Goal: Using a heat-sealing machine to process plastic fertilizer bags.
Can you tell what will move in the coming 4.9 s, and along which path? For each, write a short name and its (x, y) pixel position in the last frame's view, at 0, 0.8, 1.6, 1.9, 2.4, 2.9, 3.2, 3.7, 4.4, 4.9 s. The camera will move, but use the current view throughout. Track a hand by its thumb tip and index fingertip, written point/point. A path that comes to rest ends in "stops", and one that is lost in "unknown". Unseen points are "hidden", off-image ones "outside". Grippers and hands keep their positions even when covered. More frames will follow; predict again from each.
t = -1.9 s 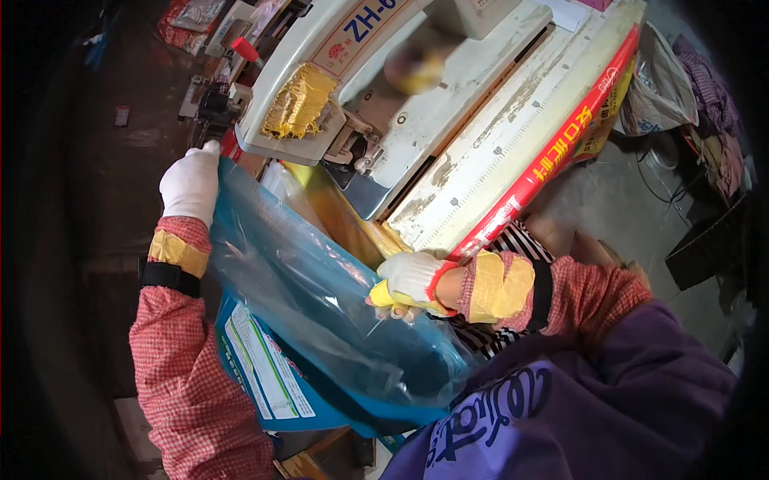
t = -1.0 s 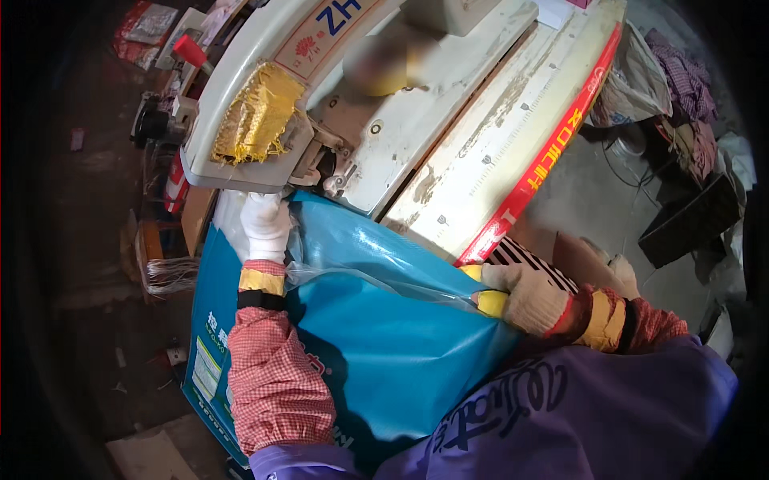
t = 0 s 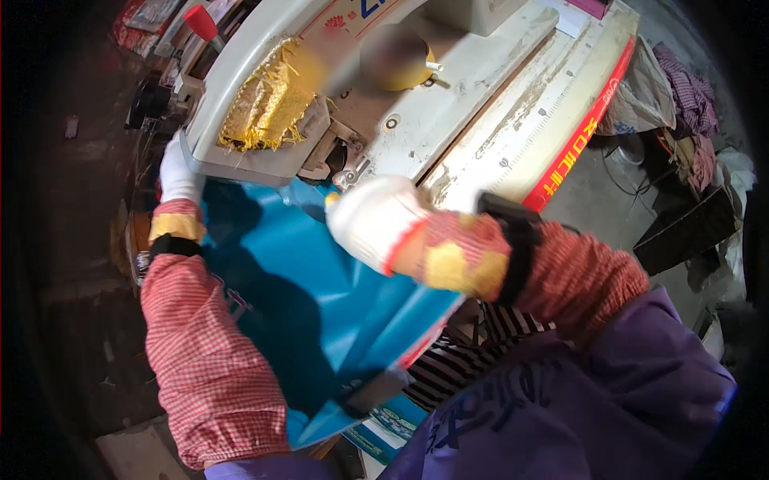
teal fertilizer bag with clear liner: (306, 300) (292, 229) (280, 294) (242, 260) (233, 299) (251, 287) (202, 227) (263, 298) (239, 294) (168, 240)
left hand: (204, 140)/(196, 124) (450, 365)/(385, 322) (430, 435)/(411, 433) (425, 390)/(381, 381) (403, 446)/(387, 454) (383, 417)/(361, 407) (412, 355)/(370, 346) (484, 386)/(482, 383) (431, 391)/(428, 384) (289, 242)/(286, 245)
right hand: (353, 226)/(366, 225) (362, 208)/(356, 203) (349, 259)/(339, 227) (340, 256)/(343, 240) (332, 284)/(333, 264) (376, 218)/(387, 236) (335, 203)/(348, 227) (347, 221)/(344, 242) (357, 255)/(361, 245) (334, 250)/(323, 219)

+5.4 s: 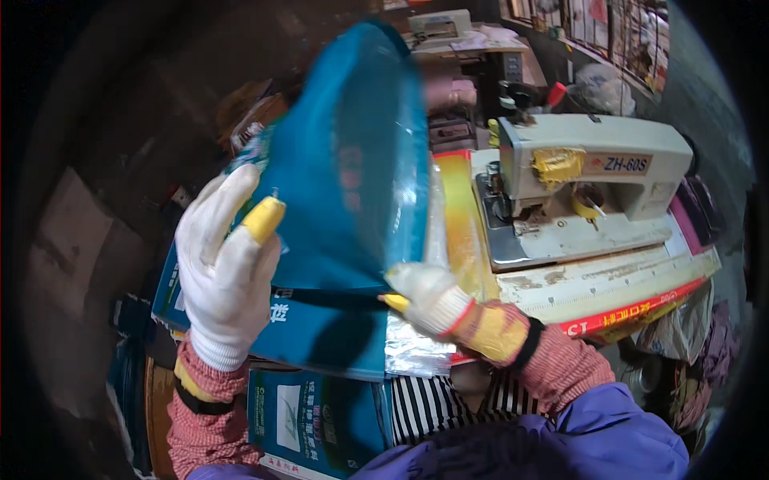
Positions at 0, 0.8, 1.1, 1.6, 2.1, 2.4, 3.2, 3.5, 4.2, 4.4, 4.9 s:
teal fertilizer bag with clear liner: (330, 204) (308, 310) (283, 343) (254, 338) (219, 380) (231, 367) (267, 372) (282, 436) (310, 427) (301, 426) (359, 445)
left hand: (283, 236)/(286, 208) (221, 340)/(227, 336) (288, 421)/(299, 418) (361, 407)/(364, 411) (346, 464)/(341, 473) (357, 462)/(357, 470) (347, 458)/(348, 454) outside outside outside (395, 370)/(389, 352)
right hand: (390, 295)/(399, 288) (413, 449)/(378, 441) (428, 303)/(427, 291) (436, 290)/(435, 280) (396, 321)/(391, 311) (393, 316)/(386, 307) (429, 285)/(412, 273) (403, 396)/(384, 392) (386, 361)/(388, 354) (387, 376)/(388, 370) (413, 425)/(405, 417)

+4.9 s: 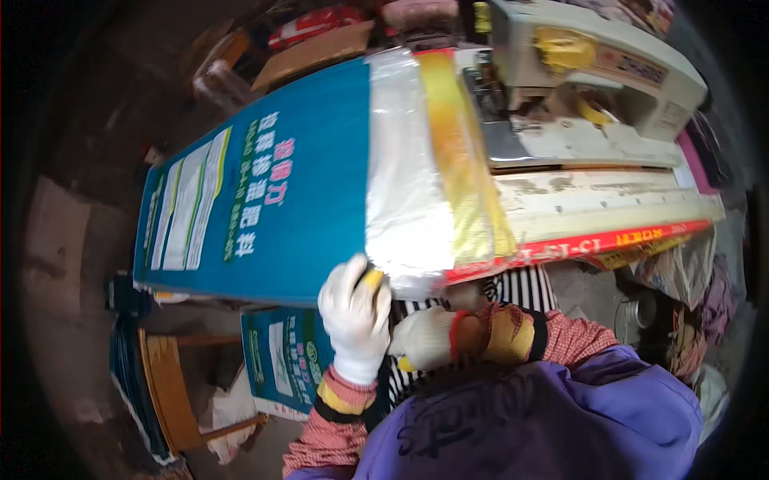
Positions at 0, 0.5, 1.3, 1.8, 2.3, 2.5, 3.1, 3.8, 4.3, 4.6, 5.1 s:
teal fertilizer bag with clear liner: (270, 192) (266, 197) (278, 195) (270, 217) (260, 234) (279, 268) (273, 253) (324, 193) (312, 208) (324, 205) (363, 262)
left hand: (381, 296)/(372, 274) (377, 262)/(373, 262) (223, 227)/(229, 229) (150, 303)/(121, 282) (356, 394)/(352, 386) (330, 142)/(348, 86) (300, 75)/(301, 69) outside outside outside (436, 92)/(443, 84)
right hand: (409, 360)/(399, 351) (427, 228)/(413, 232) (406, 203)/(413, 188) (375, 78)/(363, 95) (330, 112)/(335, 120) (293, 217)/(308, 173) (302, 202)/(311, 178) (514, 308)/(506, 301) (530, 219)/(541, 173) (479, 232)/(480, 218) (544, 287)/(535, 274)

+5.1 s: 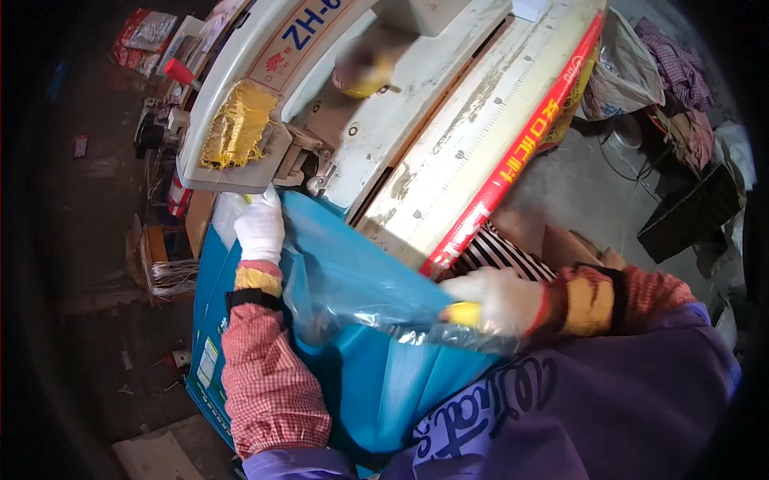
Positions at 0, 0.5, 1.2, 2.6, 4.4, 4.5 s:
teal fertilizer bag with clear liner: (361, 336) (365, 328) (309, 298) (268, 301) (270, 308) (270, 310)
left hand: (265, 204)/(264, 192) (275, 191)/(278, 178) (212, 149)/(211, 145) (396, 428)/(388, 424) (381, 437)/(362, 434) (406, 434)/(388, 432)
right hand: (443, 320)/(435, 305) (465, 291)/(454, 281) (340, 230)/(355, 234) (328, 236)/(326, 249) (322, 270)/(326, 266) (321, 269)/(325, 265)

